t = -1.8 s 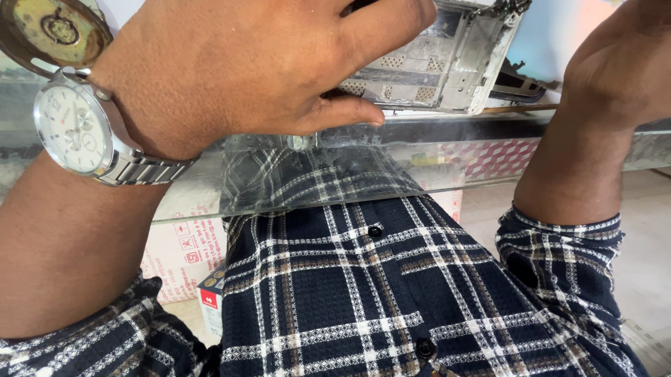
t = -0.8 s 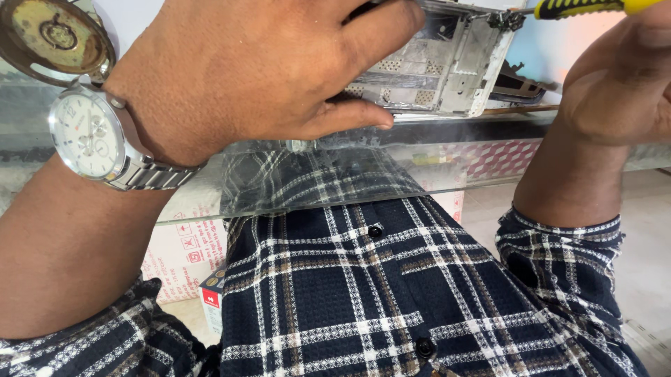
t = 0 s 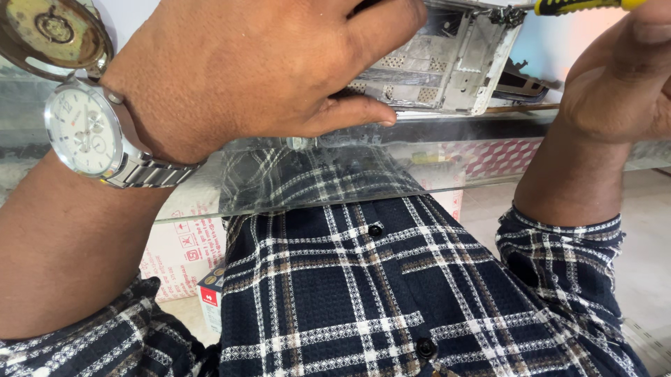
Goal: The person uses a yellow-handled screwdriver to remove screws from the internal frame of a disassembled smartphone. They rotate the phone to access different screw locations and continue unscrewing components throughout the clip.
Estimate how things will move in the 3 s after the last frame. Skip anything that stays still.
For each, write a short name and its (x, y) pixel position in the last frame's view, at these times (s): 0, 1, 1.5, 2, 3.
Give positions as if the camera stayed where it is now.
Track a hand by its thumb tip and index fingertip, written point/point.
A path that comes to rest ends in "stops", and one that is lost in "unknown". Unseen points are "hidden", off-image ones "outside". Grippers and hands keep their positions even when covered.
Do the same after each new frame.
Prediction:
yellow and black screwdriver: (608, 3) (592, 16) (607, 29) (588, 9) (595, 32)
right hand: (649, 32)/(627, 28) (619, 66)/(596, 62) (644, 50)/(613, 40) (617, 50)/(595, 43) (604, 62)/(598, 56)

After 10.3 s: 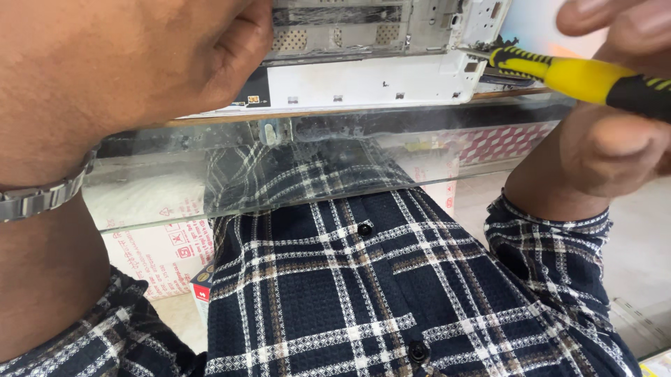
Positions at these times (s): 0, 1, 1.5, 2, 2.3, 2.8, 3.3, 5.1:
yellow and black screwdriver: (577, 79) (559, 102) (537, 117) (548, 127) (538, 105) (561, 102) (564, 93) (561, 71)
grey metal smartphone frame: (354, 23) (346, 37) (343, 35) (341, 34) (341, 31) (347, 32) (342, 31) hidden
left hand: (225, 0)/(220, 4) (289, 92)/(227, 8) unknown
right hand: (592, 127)/(582, 69) (535, 164)/(576, 83) (507, 159)/(537, 88) (535, 187)/(562, 107) (506, 145)/(554, 78) (503, 144)/(572, 82) (511, 143)/(562, 72) (607, 92)/(589, 56)

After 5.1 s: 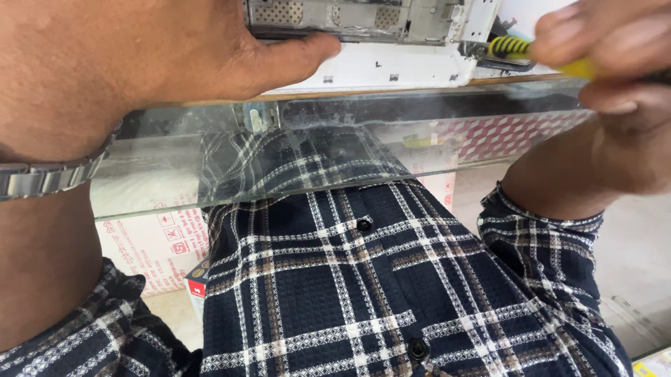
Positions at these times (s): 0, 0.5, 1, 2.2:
yellow and black screwdriver: (571, 65) (565, 39) (576, 39) (578, 22)
right hand: (619, 87)/(601, 50) (607, 80)/(597, 41) (611, 72)/(596, 39) (627, 58)/(604, 40)

